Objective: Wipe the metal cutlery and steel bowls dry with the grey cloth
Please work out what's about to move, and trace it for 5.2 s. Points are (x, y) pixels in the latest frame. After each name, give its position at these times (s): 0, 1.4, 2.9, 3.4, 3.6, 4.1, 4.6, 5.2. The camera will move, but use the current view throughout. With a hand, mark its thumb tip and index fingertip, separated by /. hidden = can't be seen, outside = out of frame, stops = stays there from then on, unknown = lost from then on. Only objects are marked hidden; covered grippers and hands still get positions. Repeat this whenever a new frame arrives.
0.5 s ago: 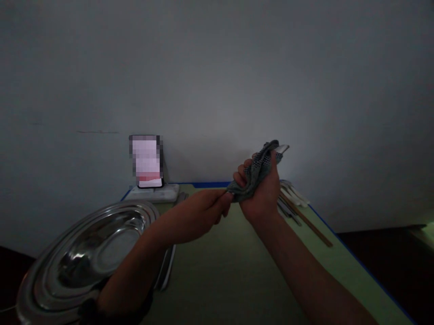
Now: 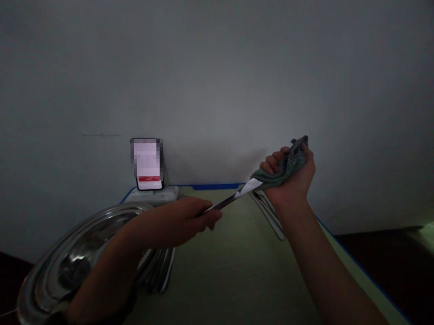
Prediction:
steel table knife: (241, 192) (240, 193) (231, 189) (225, 184) (220, 185) (211, 177) (209, 190) (223, 180)
grey cloth: (286, 166) (290, 167) (259, 159) (239, 160) (233, 162) (221, 178) (226, 178) (232, 174)
left hand: (224, 211)/(212, 230) (222, 207)/(223, 222) (220, 208)/(212, 222) (223, 199)/(210, 205) (223, 193)/(211, 207) (205, 188)/(199, 191) (210, 198)/(204, 216) (214, 200)/(207, 211)
right hand: (303, 143)/(291, 156) (308, 137)/(295, 155) (266, 151)/(259, 150) (240, 159)/(237, 155) (234, 161)/(228, 158) (234, 167)/(224, 165) (232, 169)/(228, 167) (248, 157)/(234, 161)

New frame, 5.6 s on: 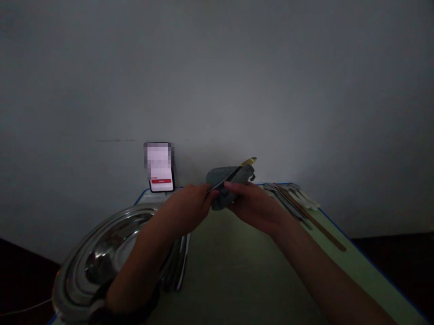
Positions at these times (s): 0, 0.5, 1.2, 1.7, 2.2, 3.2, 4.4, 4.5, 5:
steel table knife: (229, 178) (218, 157) (231, 180) (240, 191) (245, 202) (247, 212) (255, 189) (255, 191) (247, 186)
grey cloth: (227, 183) (247, 173) (248, 165) (272, 165) (277, 187) (292, 183) (305, 175) (305, 175) (278, 163)
left hand: (219, 191)/(214, 202) (207, 175)/(202, 187) (225, 190)/(217, 209) (227, 199)/(216, 219) (235, 214)/(221, 231) (212, 255)/(224, 232) (225, 212)/(225, 200) (226, 215)/(227, 202) (239, 199)/(232, 203)
right hand: (229, 177)/(226, 176) (252, 167)/(248, 162) (255, 158)/(250, 158) (281, 154)/(273, 154) (288, 158)/(282, 174) (303, 148)/(297, 167) (318, 149)/(313, 164) (321, 150)/(314, 164) (292, 146)/(282, 151)

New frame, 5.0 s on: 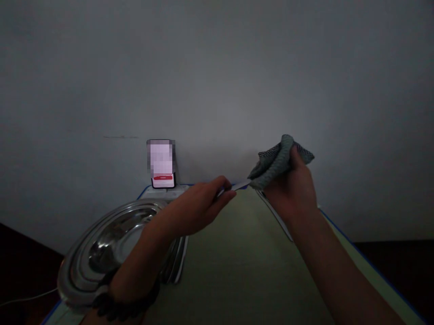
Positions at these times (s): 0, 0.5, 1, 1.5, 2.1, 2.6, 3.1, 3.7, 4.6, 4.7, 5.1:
steel table knife: (246, 183) (248, 190) (246, 186) (236, 183) (236, 175) (231, 166) (237, 176) (227, 175) (227, 179) (230, 185) (240, 202)
grey cloth: (278, 162) (280, 162) (271, 162) (261, 165) (249, 172) (256, 167) (251, 175) (239, 176) (245, 164) (247, 168) (263, 177)
left hand: (238, 195)/(231, 200) (242, 198)/(231, 213) (237, 198)/(227, 211) (233, 192)/(223, 204) (226, 187)/(217, 201) (221, 180)/(210, 196) (227, 188)/(219, 203) (217, 187)/(209, 202) (220, 190)/(212, 205) (222, 192)/(213, 208) (237, 218)/(228, 234)
right hand: (292, 144)/(282, 149) (286, 147)/(276, 154) (276, 154)/(270, 150) (272, 158)/(264, 152) (255, 163)/(246, 155) (261, 159)/(252, 150) (256, 161)/(248, 152) (253, 165)/(249, 156) (252, 160)/(246, 155) (253, 160)/(245, 156) (263, 165)/(262, 171)

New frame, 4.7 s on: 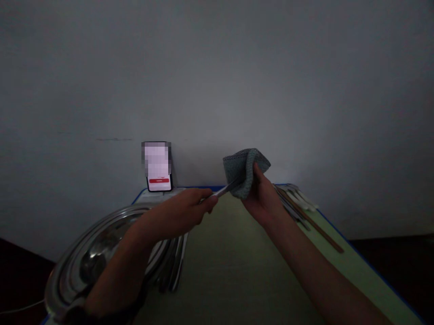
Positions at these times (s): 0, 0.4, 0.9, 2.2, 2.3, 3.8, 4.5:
steel table knife: (227, 189) (238, 205) (230, 199) (220, 192) (216, 190) (242, 200) (247, 201)
grey cloth: (245, 171) (261, 180) (245, 171) (236, 174) (235, 175) (295, 172) (274, 178)
left hand: (219, 197)/(211, 213) (235, 223)/(226, 239) (230, 213)/(219, 226) (227, 192)/(217, 212) (224, 190)/(214, 212) (237, 209)/(222, 228) (244, 208)/(231, 228)
right hand: (250, 162)/(242, 159) (260, 167)/(259, 174) (249, 165)/(244, 162) (243, 170)/(235, 168) (243, 170)/(234, 168) (306, 156)/(300, 173) (290, 160)/(282, 177)

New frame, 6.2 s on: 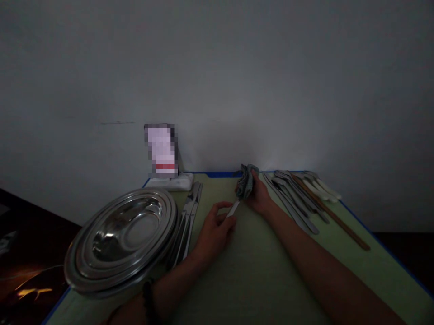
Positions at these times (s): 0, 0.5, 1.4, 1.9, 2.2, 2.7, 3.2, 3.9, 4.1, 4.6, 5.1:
steel table knife: (237, 204) (233, 199) (237, 200) (237, 201) (238, 198) (239, 204) (242, 208) (241, 207) (239, 207) (234, 204) (247, 209)
grey cloth: (246, 181) (242, 177) (239, 176) (238, 177) (240, 176) (241, 180) (244, 182) (242, 181) (242, 182) (236, 179) (259, 178)
left hand: (237, 216)/(233, 206) (229, 210)/(229, 204) (239, 217)/(237, 207) (240, 217)/(238, 208) (239, 213)/(239, 215) (239, 214)/(241, 221) (242, 217)/(246, 222) (240, 217)/(244, 217) (242, 219)/(241, 211) (231, 214)/(228, 213) (246, 224)/(247, 219)
right hand: (251, 168)/(243, 175) (246, 169)/(237, 171) (243, 169)/(236, 171) (244, 170)/(236, 172) (245, 169)/(235, 171) (247, 173)/(237, 174) (251, 174)/(239, 176) (248, 175)/(238, 180) (244, 177)/(242, 175) (238, 175)/(234, 177) (257, 173)/(258, 174)

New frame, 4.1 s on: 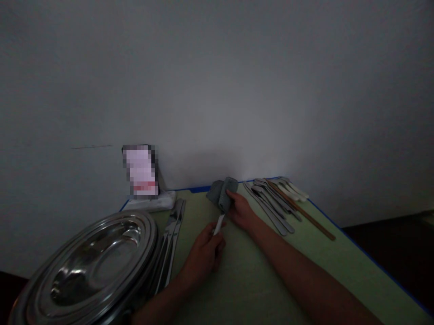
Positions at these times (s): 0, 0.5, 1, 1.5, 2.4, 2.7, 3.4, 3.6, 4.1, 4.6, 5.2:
grey cloth: (223, 194) (217, 192) (239, 188) (225, 196) (227, 191) (233, 192) (227, 193) (230, 192) (228, 190) (222, 189) (224, 191)
left hand: (224, 231)/(224, 223) (213, 227)/(211, 226) (227, 235)/(230, 230) (222, 229)/(226, 229) (228, 233)/(228, 223) (229, 235)/(226, 221) (229, 235)/(222, 244) (231, 237)/(225, 250) (231, 235)/(228, 249) (228, 232)/(225, 245) (230, 235)/(228, 248)
right hand: (225, 189)/(223, 187) (218, 188)/(215, 190) (237, 184)/(238, 185) (226, 188)/(220, 193) (230, 183)/(224, 187) (237, 184)/(230, 186) (231, 186)/(223, 190) (238, 182)/(229, 182) (234, 179)/(224, 181) (230, 184)/(222, 184) (234, 179)/(222, 182)

